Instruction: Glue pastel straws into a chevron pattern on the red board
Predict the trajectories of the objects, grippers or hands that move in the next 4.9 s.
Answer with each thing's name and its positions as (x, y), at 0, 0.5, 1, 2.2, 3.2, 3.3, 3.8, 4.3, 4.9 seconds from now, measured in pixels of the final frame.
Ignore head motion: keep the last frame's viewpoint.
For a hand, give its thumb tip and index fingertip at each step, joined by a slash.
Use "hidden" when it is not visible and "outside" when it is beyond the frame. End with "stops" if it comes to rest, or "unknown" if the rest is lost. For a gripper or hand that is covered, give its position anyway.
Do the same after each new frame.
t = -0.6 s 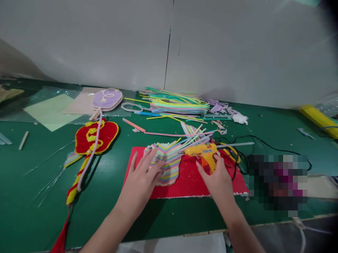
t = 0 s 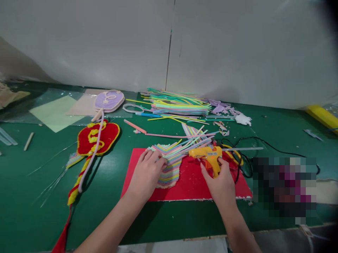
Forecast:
yellow hot glue gun: (208, 155) (208, 154) (195, 158) (192, 159) (200, 157) (200, 157) (204, 157) (207, 156) (212, 155)
bent pink pipe-cleaner straw: (177, 159) (176, 161) (171, 166) (170, 167) (172, 166) stops
left hand: (163, 163)/(164, 166) (162, 166)/(164, 168) (158, 170)/(162, 163) stops
right hand: (202, 165)/(215, 159) (203, 164)/(215, 159) (195, 170)/(202, 161) (197, 171)/(200, 163) (205, 170)/(208, 163) (205, 170)/(208, 162) (209, 169)/(212, 162) (210, 168)/(214, 162) (213, 167)/(219, 161)

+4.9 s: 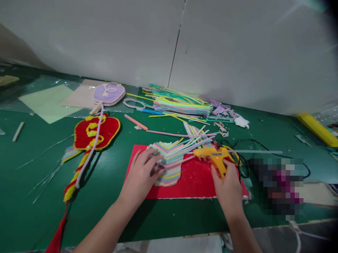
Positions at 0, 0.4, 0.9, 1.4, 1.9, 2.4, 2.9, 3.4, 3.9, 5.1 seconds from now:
yellow hot glue gun: (214, 155) (201, 146) (182, 142) (179, 141) (175, 141) (174, 139) (170, 139) (189, 142) (186, 157) (173, 156)
left hand: (159, 167)/(162, 159) (155, 166)/(159, 163) (158, 181)/(163, 171) (158, 181)/(162, 172) (157, 181)/(162, 171) (157, 181)/(162, 172) (157, 182)/(163, 172) (156, 181)/(159, 170) (153, 182)/(157, 168) (153, 183)/(157, 167)
right hand: (214, 166)/(220, 161) (204, 157)/(208, 149) (194, 149)/(188, 140) (191, 147)/(185, 139) (187, 144)/(181, 138) (185, 143)/(179, 137) (182, 142)/(176, 136) (183, 155)/(197, 144) (182, 170)/(193, 161) (173, 169)/(180, 163)

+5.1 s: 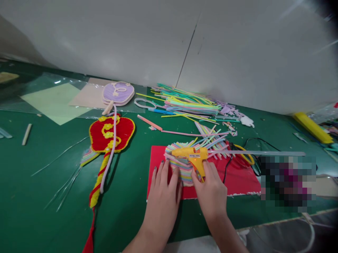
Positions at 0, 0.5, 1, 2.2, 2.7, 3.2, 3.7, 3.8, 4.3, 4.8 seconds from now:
yellow hot glue gun: (193, 155) (193, 156) (194, 156) (203, 162) (208, 164) (224, 161) (234, 120) (227, 121) (225, 127) (225, 127)
long pink pipe-cleaner straw: (193, 135) (193, 135) (193, 135) (193, 135) (193, 135) (193, 135) (193, 135) (193, 135) (184, 143) (180, 144)
left hand: (177, 183)/(178, 167) (177, 183)/(178, 167) (177, 182)/(178, 167) (177, 182)/(179, 168) (178, 182)/(179, 167) (176, 181)/(179, 168) (175, 177)/(174, 167) (175, 177)/(175, 167) (161, 158)/(160, 155) (161, 154)/(159, 156)
right hand: (196, 168)/(200, 162) (196, 169)/(200, 161) (198, 170)/(201, 162) (207, 176)/(209, 166) (213, 181)/(216, 170) (219, 174)/(228, 168) (230, 127)/(240, 123) (225, 126)/(233, 124) (220, 145)/(217, 145) (211, 154)/(210, 157)

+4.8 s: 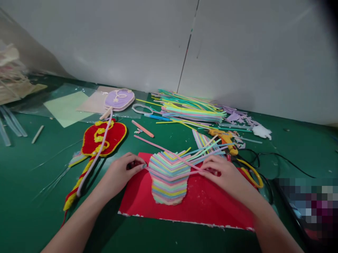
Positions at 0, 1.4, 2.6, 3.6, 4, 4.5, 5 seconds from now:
bent pink pipe-cleaner straw: (177, 177) (178, 164) (180, 173) (180, 170) (180, 172) stops
long pink pipe-cleaner straw: (172, 154) (165, 144) stops
left hand: (145, 164)/(144, 165) (145, 165)/(147, 166) (151, 163)/(150, 163) (148, 163)/(149, 160) (156, 195)/(156, 174) (166, 198)/(160, 170) (168, 195)/(162, 170)
right hand: (201, 170)/(201, 173) (205, 166)/(207, 170) (201, 172)/(201, 169) (193, 168)/(192, 169) (195, 169)/(196, 171) (195, 172)/(194, 174) (195, 172)/(194, 174)

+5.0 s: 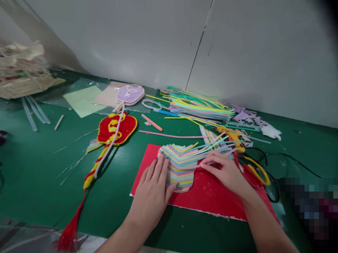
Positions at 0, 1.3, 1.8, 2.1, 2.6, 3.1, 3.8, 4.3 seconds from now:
bent pink pipe-cleaner straw: (185, 167) (186, 165) (186, 165) (185, 164) (186, 163) (187, 163) (189, 161) (189, 161)
left hand: (175, 183)/(170, 160) (173, 182)/(173, 163) (174, 181)/(170, 160) (173, 183)/(175, 164) (176, 188)/(180, 167) (177, 170)/(180, 167) (181, 162)/(181, 161) (182, 162)/(180, 162)
right hand: (202, 164)/(201, 166) (200, 161)/(200, 164) (200, 162)/(200, 165) (200, 161)/(199, 164) (199, 160)/(199, 163) (198, 160)/(199, 162) (198, 160)/(198, 161) (197, 158)/(200, 158)

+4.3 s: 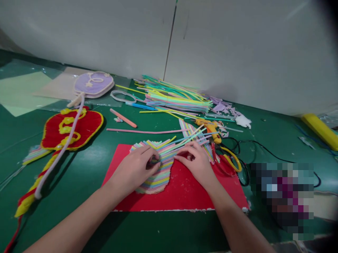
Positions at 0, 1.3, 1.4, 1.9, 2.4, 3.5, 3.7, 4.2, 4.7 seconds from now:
pastel striped chevron piece: (154, 166) (154, 166) (154, 166) (154, 166) (154, 166) (154, 166) (154, 166) (153, 166) (155, 157)
left hand: (158, 162)/(157, 162) (156, 162)/(157, 163) (156, 162)/(157, 163) (156, 162)/(157, 164) (154, 160)/(154, 161) (123, 135)/(124, 136) (128, 143)/(128, 144) (142, 150)/(135, 144) (138, 145)/(140, 136)
right hand: (175, 155)/(177, 155) (177, 153)/(176, 155) (177, 153)/(176, 154) (172, 157)/(169, 160) (168, 162)/(165, 164) (176, 152)/(174, 154) (175, 153)/(174, 155) (175, 153)/(174, 155) (179, 149)/(178, 159)

